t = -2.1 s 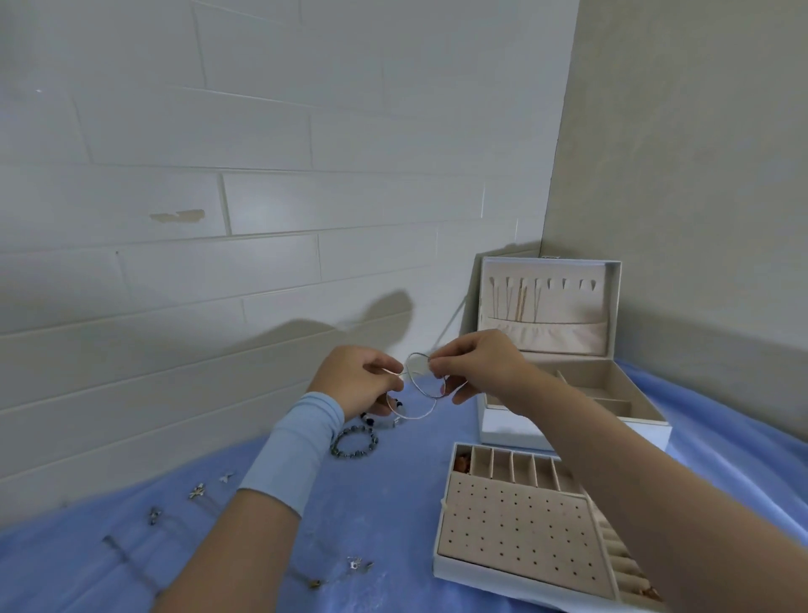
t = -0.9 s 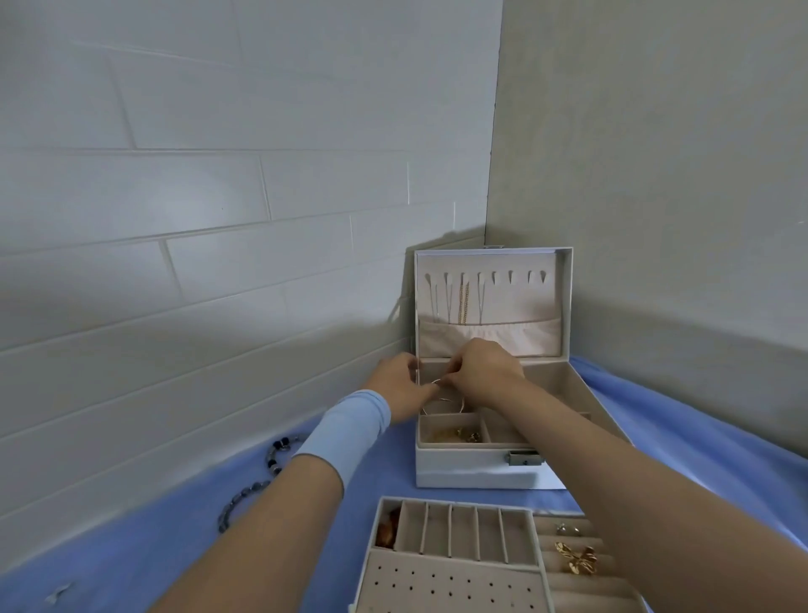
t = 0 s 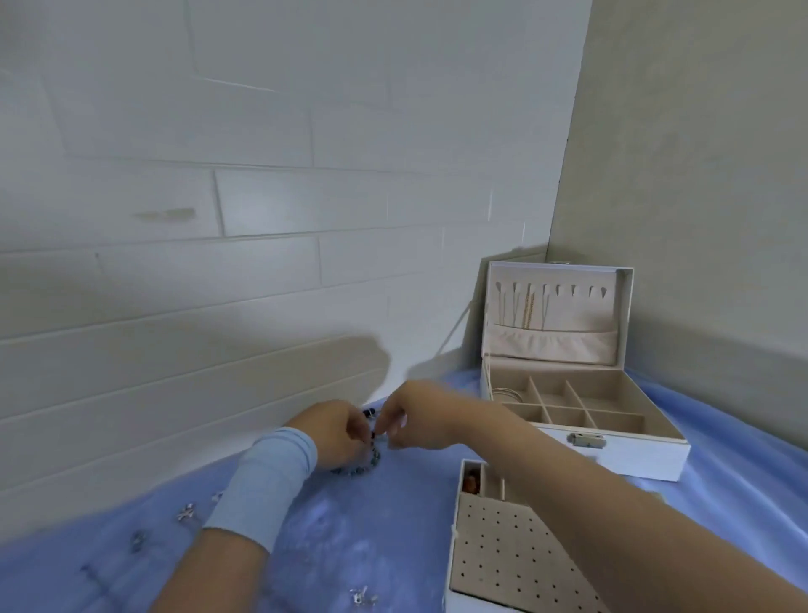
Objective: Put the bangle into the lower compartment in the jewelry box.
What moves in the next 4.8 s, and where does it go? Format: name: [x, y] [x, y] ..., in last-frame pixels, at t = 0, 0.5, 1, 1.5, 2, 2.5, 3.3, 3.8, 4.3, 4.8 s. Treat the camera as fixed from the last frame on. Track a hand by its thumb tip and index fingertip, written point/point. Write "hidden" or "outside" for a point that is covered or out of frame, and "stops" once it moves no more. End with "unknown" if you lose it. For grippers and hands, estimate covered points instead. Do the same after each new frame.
dark beaded bracelet: [361, 456] [359, 439] [499, 401] [627, 406] [628, 411] hidden hidden hidden [615, 433] [615, 433]
black and silver bracelet: [370, 416] [370, 416] [370, 416] [370, 416] [370, 416] [378, 418] [392, 422] [495, 389] [598, 389] [605, 398]
left hand: [365, 447]/[369, 445] [361, 425]/[366, 425] [458, 390]/[462, 380] [585, 395]/[587, 390] [610, 418]/[599, 415] [446, 399]/[447, 393] [388, 400]/[392, 398] [486, 369]/[488, 364] [586, 375]/[587, 374] [589, 381]/[586, 385]
right hand: [393, 440]/[376, 431] [387, 430]/[383, 430] [489, 393]/[488, 378] [608, 391]/[605, 389] [621, 407]/[604, 402] [479, 395]/[470, 392] [403, 406]/[404, 401] [503, 373]/[505, 366] [609, 371]/[607, 368] [602, 372]/[591, 366]

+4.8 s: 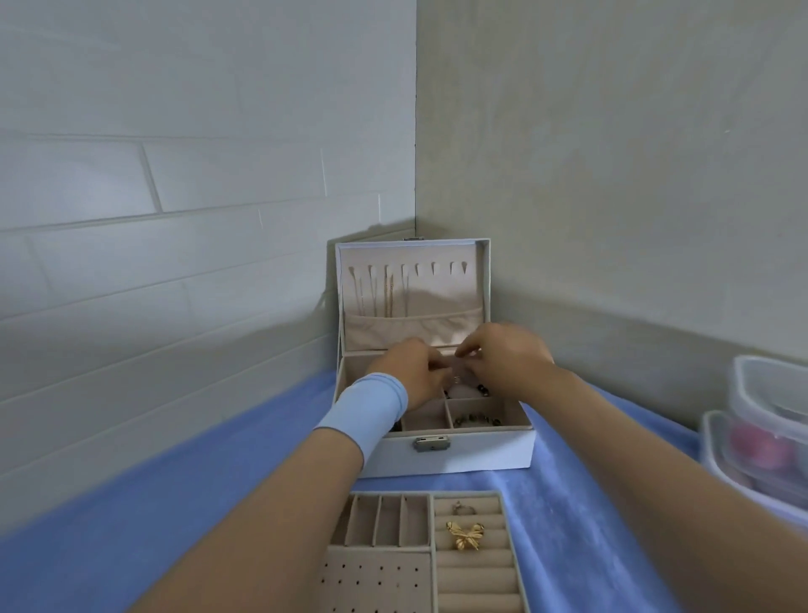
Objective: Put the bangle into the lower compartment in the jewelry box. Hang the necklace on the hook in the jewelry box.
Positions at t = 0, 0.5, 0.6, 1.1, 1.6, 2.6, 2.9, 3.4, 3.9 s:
black and silver bracelet: [468, 383] [471, 408] [471, 408] [471, 408] hidden hidden hidden hidden hidden
beige jewelry tray: [420, 559] [420, 559] [420, 559] [412, 550] [427, 410] [410, 394] [426, 393] stops
left hand: [448, 368]/[448, 372] [367, 474]/[359, 453] [350, 549]/[337, 486] outside/[335, 553] [414, 493]/[360, 393] [381, 427]/[353, 366] [210, 483]/[223, 448] outside outside
right hand: [462, 357]/[454, 350] [411, 487]/[409, 474] [396, 555]/[401, 484] outside/[399, 526] [463, 481]/[444, 398] [415, 415]/[401, 385] [249, 475]/[232, 472] outside outside

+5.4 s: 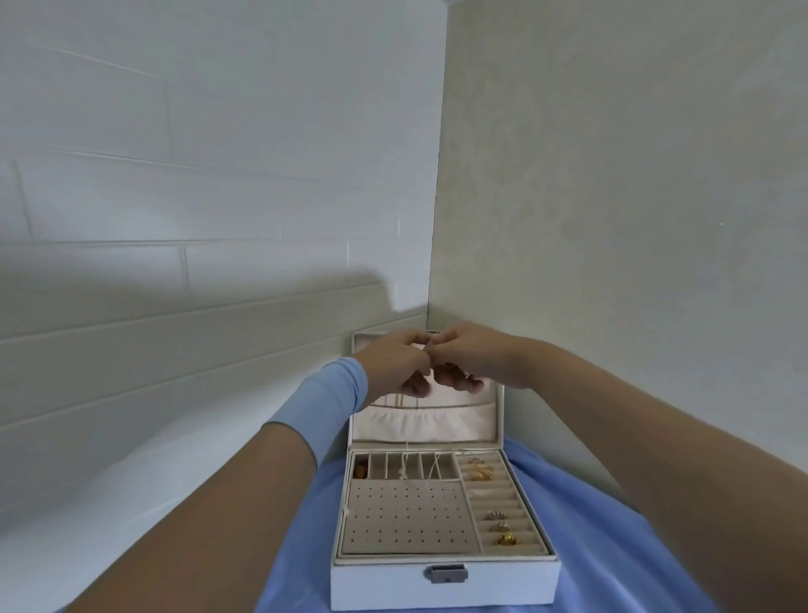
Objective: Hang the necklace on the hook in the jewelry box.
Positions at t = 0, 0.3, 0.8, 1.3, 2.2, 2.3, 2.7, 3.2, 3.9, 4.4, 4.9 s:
silver necklace with butterfly pendant: [412, 423] [430, 404] [420, 395] [418, 407] [436, 424] [435, 405] [437, 394] [428, 386] stops
left hand: [425, 371]/[447, 351] [439, 352]/[433, 366] [415, 357]/[400, 376] [429, 391]/[430, 412] [442, 385]/[451, 402] [447, 382]/[457, 398] [412, 399]/[411, 419] [418, 415]/[419, 422] [214, 539]/[211, 554] outside outside
right hand: [425, 361]/[431, 378] [451, 360]/[458, 369] [446, 353]/[448, 363] [424, 378]/[420, 398] [440, 424]/[439, 428] [423, 430]/[425, 429] [440, 380]/[442, 392] [437, 401]/[435, 408] [236, 536]/[231, 549] outside outside

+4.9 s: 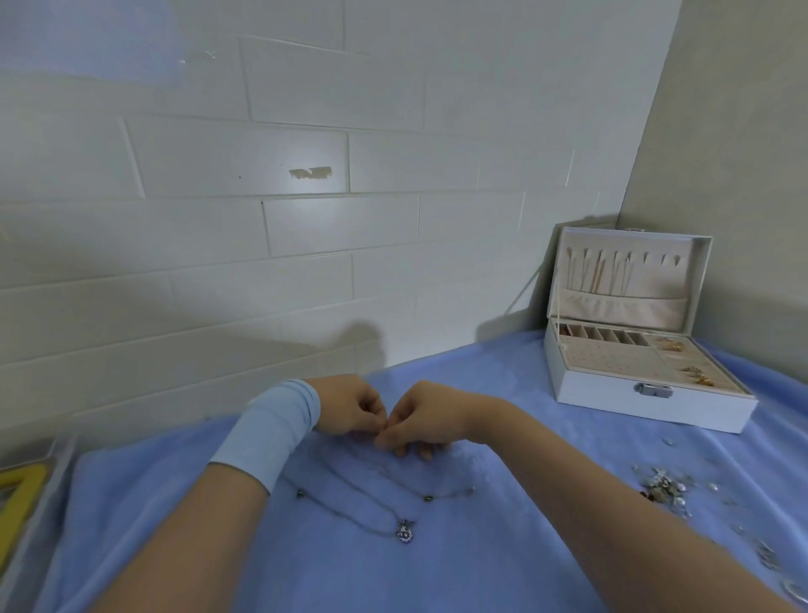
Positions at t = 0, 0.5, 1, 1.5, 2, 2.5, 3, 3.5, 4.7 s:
thin necklace with gold pendant: [398, 478] [396, 475] [422, 413] [603, 319] [653, 269] [654, 283] [623, 287] [629, 298] [651, 282]
left hand: [384, 428]/[381, 434] [366, 440]/[366, 440] [408, 371]/[423, 380] [499, 313]/[527, 325] [640, 265]/[663, 261] [658, 240]/[662, 249] [628, 254]/[625, 263] [640, 272]/[638, 289] [629, 298]/[614, 298]
right hand: [377, 443]/[396, 453] [362, 450]/[382, 458] [435, 365]/[429, 384] [599, 279]/[617, 297] [658, 221]/[662, 243] [700, 247]/[694, 257] [658, 248]/[655, 252] [655, 271]/[649, 290] [660, 242]/[653, 247]

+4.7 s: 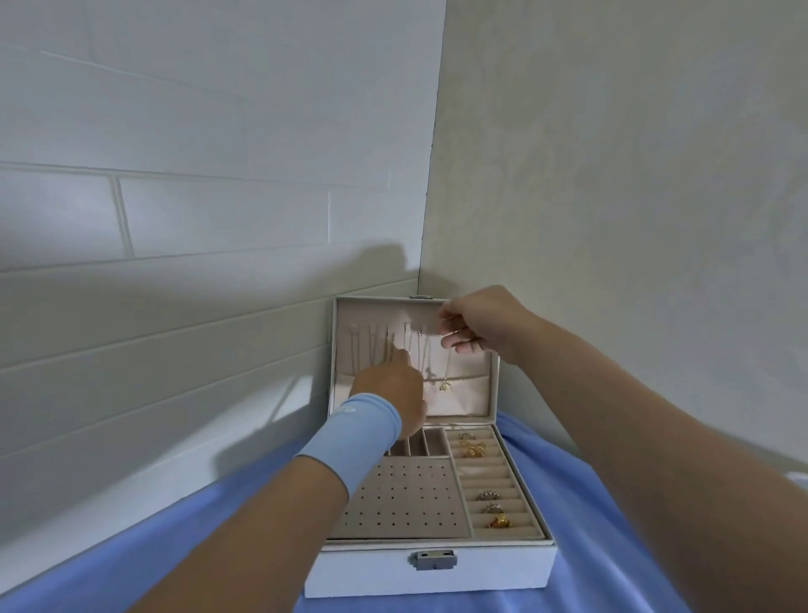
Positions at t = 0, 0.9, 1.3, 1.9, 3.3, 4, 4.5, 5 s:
thin necklace with gold pendant: [447, 360] [437, 341] [440, 352] stops
left hand: [422, 386]/[410, 382] [409, 391]/[412, 372] [170, 539]/[181, 536] outside outside outside [60, 576]/outside [378, 357]/[380, 384]
right hand: [446, 314]/[441, 320] [421, 381]/[415, 381] [191, 552]/[188, 573] outside outside outside [88, 560]/outside [434, 344]/[428, 366]

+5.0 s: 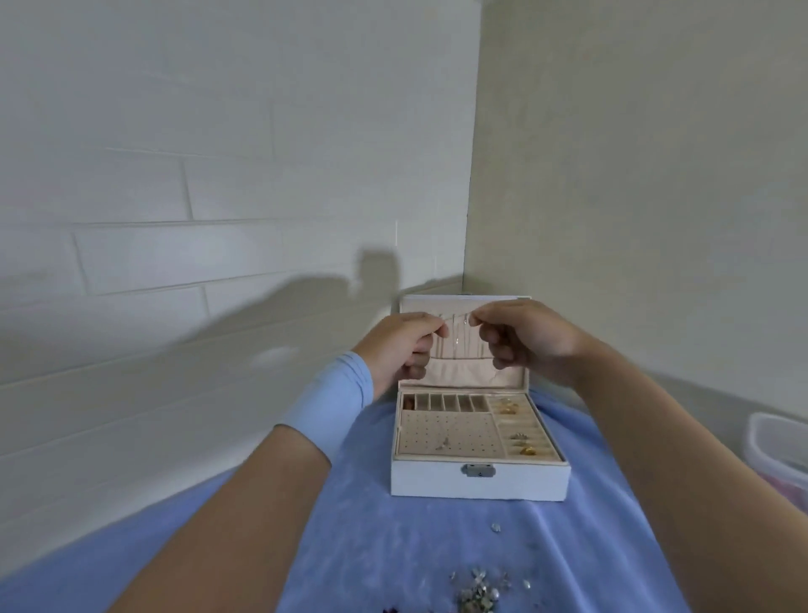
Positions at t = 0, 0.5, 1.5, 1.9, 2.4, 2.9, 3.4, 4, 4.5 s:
silver necklace with small pendant: [452, 379] [482, 346] [492, 343] [495, 337] [494, 353] [502, 351] [497, 349] [497, 337] [498, 321]
left hand: [439, 322]/[442, 337] [485, 319]/[486, 329] [478, 316]/[467, 321] [474, 322]/[470, 325] [489, 340]/[491, 357] [502, 340]/[507, 350] [478, 340]/[489, 343] [489, 362]/[483, 359] [474, 362]/[475, 350]
right hand: [474, 314]/[471, 328] [510, 308]/[512, 315] [511, 308]/[511, 310] [514, 317]/[507, 320] [493, 329]/[485, 353] [493, 322]/[490, 332] [491, 353]/[490, 364] [498, 344]/[495, 348] [486, 355]/[473, 357]

